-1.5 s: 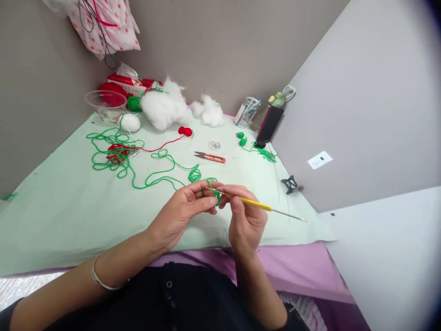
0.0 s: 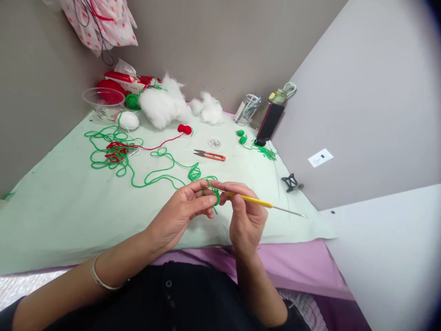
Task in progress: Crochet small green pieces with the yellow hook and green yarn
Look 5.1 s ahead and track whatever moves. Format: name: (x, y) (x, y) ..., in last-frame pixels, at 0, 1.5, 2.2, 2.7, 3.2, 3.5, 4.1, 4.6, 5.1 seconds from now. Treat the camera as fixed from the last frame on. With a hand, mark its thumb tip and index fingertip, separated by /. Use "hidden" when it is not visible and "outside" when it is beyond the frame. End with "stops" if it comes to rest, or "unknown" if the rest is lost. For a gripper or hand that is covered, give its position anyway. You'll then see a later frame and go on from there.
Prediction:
yellow-handled crochet hook: (251, 200) (256, 196) (260, 216) (249, 233) (250, 225) (256, 220) (248, 196) (247, 190) (242, 190)
left hand: (223, 194)/(225, 185) (219, 192)/(219, 183) (217, 192)/(217, 185) (216, 193)/(216, 187) (208, 192)/(218, 188) (214, 194)/(217, 182) (220, 198)/(223, 180) (208, 194)/(216, 192) (202, 190)/(206, 198)
right hand: (237, 193)/(226, 189) (244, 192)/(231, 192) (238, 205)/(226, 198) (225, 213)/(215, 205) (226, 208)/(216, 203) (232, 206)/(222, 201) (235, 191)/(227, 190) (241, 187)/(234, 192) (237, 188)/(227, 196)

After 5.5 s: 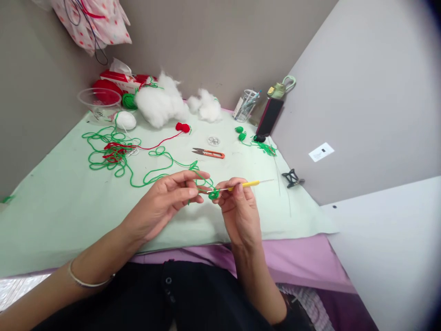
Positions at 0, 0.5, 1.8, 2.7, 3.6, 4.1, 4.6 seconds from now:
yellow-handled crochet hook: (244, 186) (234, 187) (256, 208) (249, 196) (255, 192) (239, 218) (246, 213)
left hand: (203, 187)/(209, 177) (206, 186)/(210, 176) (211, 190)/(208, 159) (216, 190)/(212, 162) (219, 196)/(223, 174) (221, 196)/(217, 167) (221, 189)/(222, 178)
right hand: (238, 180)/(228, 186) (231, 184)/(221, 191) (237, 199)/(229, 192) (237, 190)/(229, 189) (246, 190)/(236, 192) (219, 199)/(213, 192) (227, 194)/(221, 188)

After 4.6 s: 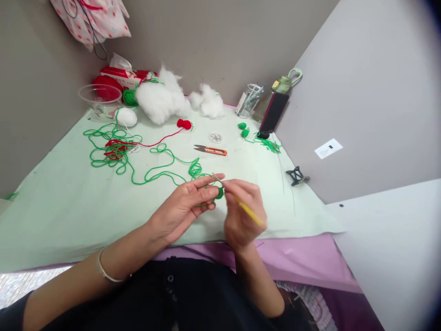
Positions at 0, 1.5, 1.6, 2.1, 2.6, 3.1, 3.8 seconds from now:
yellow-handled crochet hook: (249, 211) (262, 187) (265, 189) (237, 241) (255, 205) (254, 196) (267, 204)
left hand: (222, 187)/(224, 175) (219, 196)/(220, 173) (218, 193)/(219, 172) (220, 195)/(220, 171) (223, 193)/(224, 171) (220, 187)/(221, 173) (216, 192)/(218, 170)
right hand: (229, 192)/(222, 185) (250, 185)/(239, 187) (249, 187)/(237, 188) (219, 206)/(210, 198) (228, 193)/(219, 187) (236, 189)/(226, 187) (241, 198)/(229, 190)

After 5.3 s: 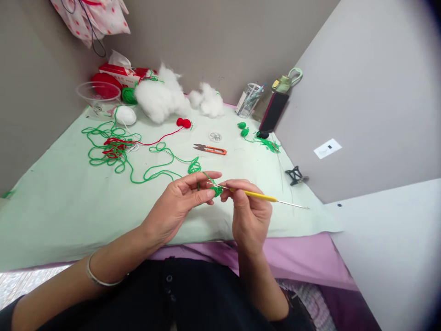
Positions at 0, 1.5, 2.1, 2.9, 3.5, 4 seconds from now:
yellow-handled crochet hook: (256, 195) (256, 203) (255, 197) (248, 230) (254, 204) (250, 197)
right hand: (236, 189)/(228, 185) (232, 192)/(223, 187) (233, 189)/(224, 185) (222, 210)/(214, 198) (227, 194)/(219, 188) (232, 190)/(223, 186)

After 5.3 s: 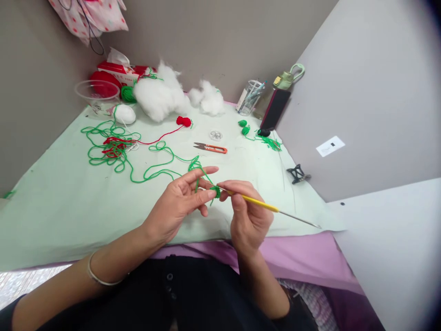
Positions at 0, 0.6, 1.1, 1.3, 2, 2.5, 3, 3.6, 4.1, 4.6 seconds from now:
yellow-handled crochet hook: (257, 202) (256, 197) (267, 197) (259, 218) (248, 213) (261, 198) (254, 197) (264, 190) (231, 236) (256, 205)
left hand: (223, 193)/(221, 168) (222, 191)/(220, 174) (219, 193)/(219, 173) (218, 194)/(219, 175) (223, 191)/(222, 173) (220, 188)/(219, 174) (223, 194)/(224, 178) (220, 193)/(221, 175) (222, 194)/(220, 171) (224, 193)/(223, 175)
right hand: (234, 192)/(223, 186) (234, 189)/(226, 186) (247, 193)/(234, 189) (230, 206)/(219, 196) (224, 197)/(215, 187) (237, 189)/(229, 184) (229, 190)/(224, 186) (245, 188)/(237, 188) (217, 203)/(208, 197) (227, 195)/(220, 187)

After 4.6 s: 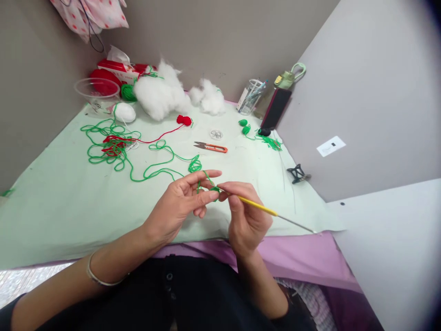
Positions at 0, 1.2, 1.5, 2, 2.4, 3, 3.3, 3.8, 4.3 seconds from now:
yellow-handled crochet hook: (256, 205) (250, 224) (265, 206) (240, 217) (259, 195) (267, 209) (262, 215) (257, 204) (264, 196)
left hand: (224, 192)/(223, 175) (219, 194)/(219, 174) (218, 187)/(220, 175) (219, 187)/(223, 178) (222, 192)/(220, 171) (216, 193)/(221, 175) (214, 195)/(220, 175) (223, 193)/(226, 176) (217, 186)/(220, 176)
right hand: (227, 195)/(219, 187) (222, 207)/(215, 194) (239, 197)/(229, 189) (224, 197)/(219, 188) (236, 188)/(228, 184) (242, 201)/(230, 193) (231, 205)/(222, 195) (236, 193)/(224, 189) (242, 191)/(232, 187)

